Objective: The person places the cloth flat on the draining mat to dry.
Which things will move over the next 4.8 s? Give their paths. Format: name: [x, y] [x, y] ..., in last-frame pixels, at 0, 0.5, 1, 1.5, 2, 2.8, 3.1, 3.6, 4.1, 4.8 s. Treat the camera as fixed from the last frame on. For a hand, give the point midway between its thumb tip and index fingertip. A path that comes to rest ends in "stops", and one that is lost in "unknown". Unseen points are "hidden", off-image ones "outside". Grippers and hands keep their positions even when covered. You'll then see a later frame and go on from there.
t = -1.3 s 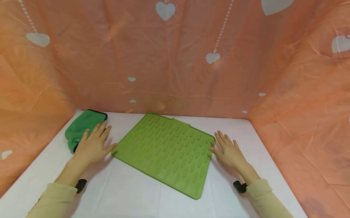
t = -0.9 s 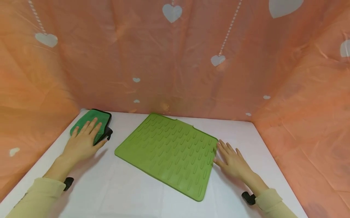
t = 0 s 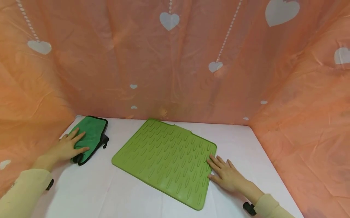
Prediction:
green cloth with black trim: [88, 137] [89, 138] [93, 139] [94, 142] [93, 144] [136, 133] [154, 137] [168, 153] [168, 156] [166, 158]
left hand: [84, 141] [86, 142] [89, 143] [90, 141] [90, 138] [130, 130] [150, 134] [166, 151] [165, 164] [159, 146]

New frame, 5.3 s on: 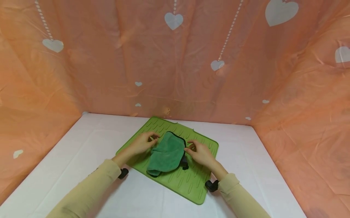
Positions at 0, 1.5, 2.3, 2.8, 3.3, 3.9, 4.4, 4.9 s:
green cloth with black trim: [167, 154] [172, 149] [175, 154] [174, 153] stops
left hand: [157, 139] [156, 129] [160, 139] [150, 130] [151, 134] [149, 123] [153, 128] [151, 136]
right hand: [184, 146] [192, 145] [196, 149] [196, 143] [195, 144] [202, 143] [203, 145] [192, 151]

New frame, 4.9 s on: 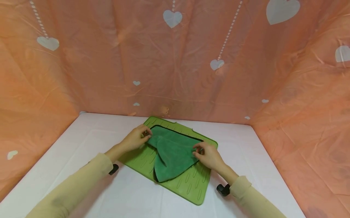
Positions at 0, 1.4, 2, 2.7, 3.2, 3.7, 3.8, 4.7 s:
green cloth with black trim: [173, 151] [177, 145] [180, 143] [176, 148] [176, 146] [179, 143] [179, 143] [169, 149]
left hand: [149, 136] [158, 130] [162, 133] [158, 144] [159, 146] [159, 143] [159, 143] [143, 142]
right hand: [191, 151] [189, 153] [197, 153] [179, 160] [181, 158] [194, 148] [194, 148] [184, 160]

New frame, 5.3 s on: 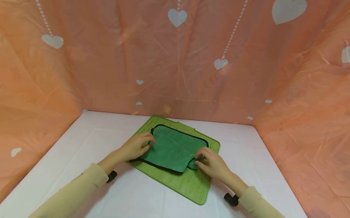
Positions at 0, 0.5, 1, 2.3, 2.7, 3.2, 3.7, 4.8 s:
green cloth with black trim: [172, 149] [173, 147] [174, 146] [173, 146] [172, 146] [173, 146] [169, 154] [167, 157]
left hand: [152, 146] [177, 172] [176, 164] [146, 150] [142, 155] [143, 154] [133, 150] [143, 135]
right hand: [193, 161] [191, 168] [192, 163] [181, 162] [175, 169] [176, 166] [183, 179] [190, 161]

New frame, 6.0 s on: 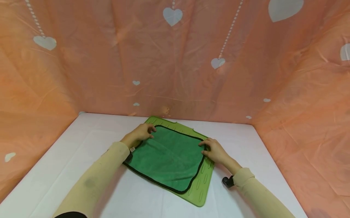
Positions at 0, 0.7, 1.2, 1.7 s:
left hand: [153, 135] [154, 125] [157, 128] [159, 135]

